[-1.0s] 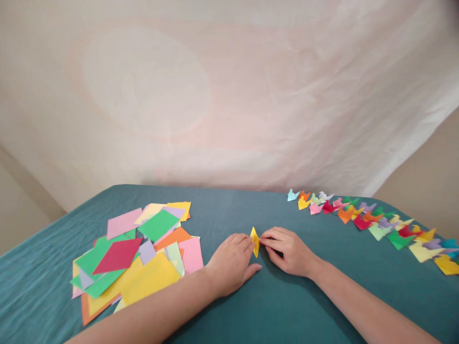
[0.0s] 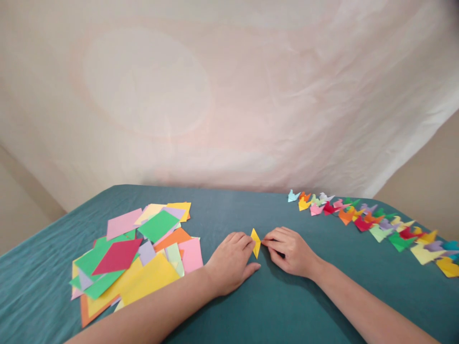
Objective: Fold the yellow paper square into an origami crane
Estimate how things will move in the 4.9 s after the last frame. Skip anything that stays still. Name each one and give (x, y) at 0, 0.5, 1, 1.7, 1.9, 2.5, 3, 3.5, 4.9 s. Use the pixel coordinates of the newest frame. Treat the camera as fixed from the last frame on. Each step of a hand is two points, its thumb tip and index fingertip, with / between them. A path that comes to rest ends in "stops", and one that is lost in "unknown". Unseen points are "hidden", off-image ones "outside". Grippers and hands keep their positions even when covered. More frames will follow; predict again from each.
left hand: (262, 268)/(260, 247) (261, 266)/(260, 246) (261, 267)/(260, 247) (260, 266)/(257, 248) (258, 266)/(257, 249) (253, 252)/(258, 240) (251, 251)/(257, 239) (251, 243)/(252, 229) (256, 245)/(253, 230)
right hand: (271, 248)/(261, 247) (271, 250)/(261, 249) (270, 248)/(258, 246) (266, 253)/(251, 242) (264, 256)/(250, 242) (263, 259)/(250, 247) (263, 260)/(252, 250) (260, 281)/(251, 255) (258, 240)/(255, 238)

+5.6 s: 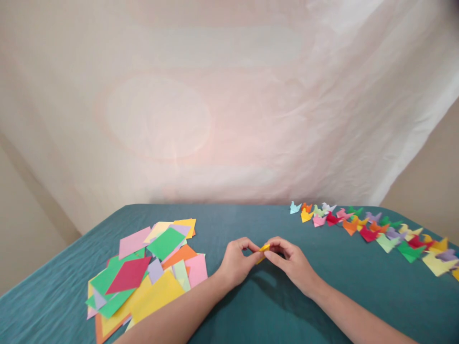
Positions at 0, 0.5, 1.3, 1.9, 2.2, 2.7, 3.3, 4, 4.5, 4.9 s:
left hand: (263, 253)/(260, 256) (260, 257)/(263, 259) (260, 252)/(263, 255) (260, 256)/(262, 260) (260, 257)/(265, 258) (262, 255)/(266, 246) (266, 257)/(266, 245) (268, 260)/(263, 247) (269, 257)/(263, 258) (268, 254)/(265, 262)
right hand: (267, 254)/(266, 251) (271, 258)/(274, 250) (269, 259)/(265, 254) (270, 256)/(267, 256) (270, 255)/(267, 255) (271, 253)/(268, 252) (268, 252)/(267, 258) (268, 249)/(267, 256) (268, 250)/(273, 260) (267, 249)/(269, 258)

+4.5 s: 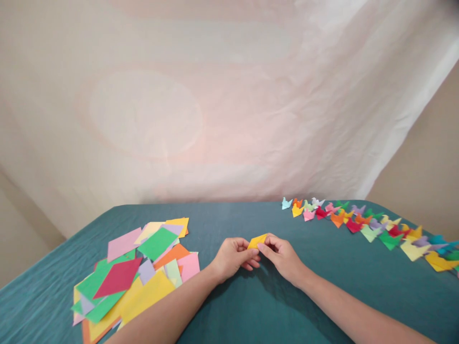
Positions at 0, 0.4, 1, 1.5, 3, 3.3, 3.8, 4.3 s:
yellow origami crane: (257, 243) (257, 242) (253, 253) stops
right hand: (260, 245)/(265, 254) (259, 245)/(262, 253) (263, 242)/(261, 249) (262, 244)/(256, 238) (264, 248)/(262, 250) stops

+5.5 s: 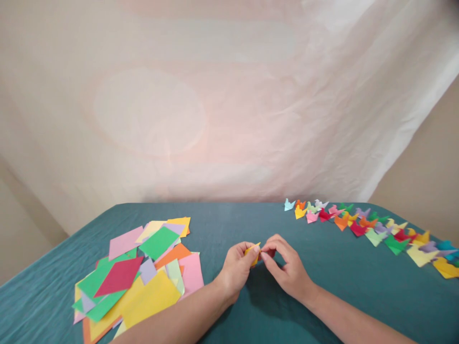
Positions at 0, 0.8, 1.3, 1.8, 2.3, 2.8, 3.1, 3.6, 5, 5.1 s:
left hand: (261, 246)/(261, 256) (258, 242)/(265, 244) (260, 245)/(256, 239) (257, 247)/(253, 241) (255, 256)/(259, 255) (254, 262)/(261, 262) (254, 267)/(260, 263) (254, 264)/(257, 262) (253, 259)/(257, 255) (252, 260)/(258, 257)
right hand: (266, 255)/(263, 257) (263, 251)/(263, 259) (264, 247)/(265, 256) (264, 246)/(264, 254) (263, 250)/(264, 258) (262, 257)/(265, 257) (258, 265)/(263, 266) (266, 273)/(265, 261) (262, 254)/(264, 260) (262, 254)/(264, 259)

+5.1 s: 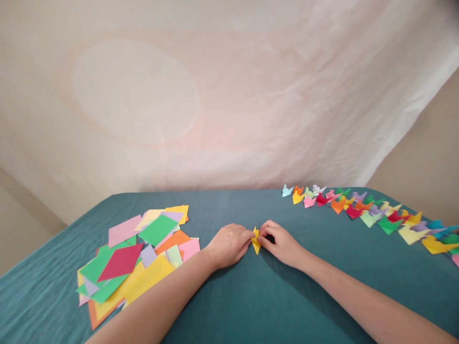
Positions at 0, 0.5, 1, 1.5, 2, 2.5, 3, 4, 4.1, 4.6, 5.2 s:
right hand: (259, 237)/(261, 242) (259, 236)/(262, 241) (260, 237)/(262, 241) (259, 236)/(262, 241) (260, 237)/(261, 236) (260, 238)/(260, 237) (260, 238)/(260, 238) (261, 237)/(261, 238) (263, 237)/(260, 238) (268, 250)/(254, 245) (269, 248)/(255, 245)

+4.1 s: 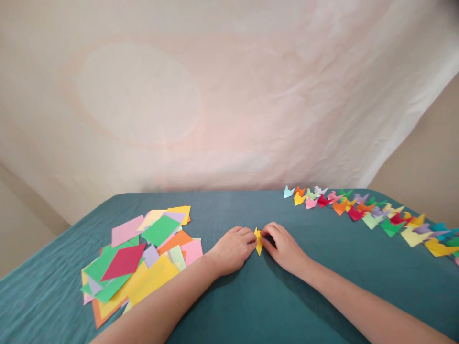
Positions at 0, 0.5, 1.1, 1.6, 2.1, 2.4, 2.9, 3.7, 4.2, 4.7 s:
left hand: (254, 250)/(260, 246) (253, 250)/(260, 247) (251, 250)/(260, 247) (252, 249)/(260, 244) (251, 248)/(260, 245) (251, 249)/(260, 245) (251, 248)/(261, 244) (250, 248)/(261, 244) (251, 242)/(262, 236) (253, 241)/(259, 237)
right hand: (264, 238)/(262, 239) (270, 251)/(256, 246) (271, 249)/(257, 246) (276, 247)/(257, 238) (275, 247)/(258, 240) (275, 248)/(258, 240) (272, 248)/(258, 240) (269, 246)/(259, 242) (268, 245)/(259, 240) (271, 250)/(263, 248)

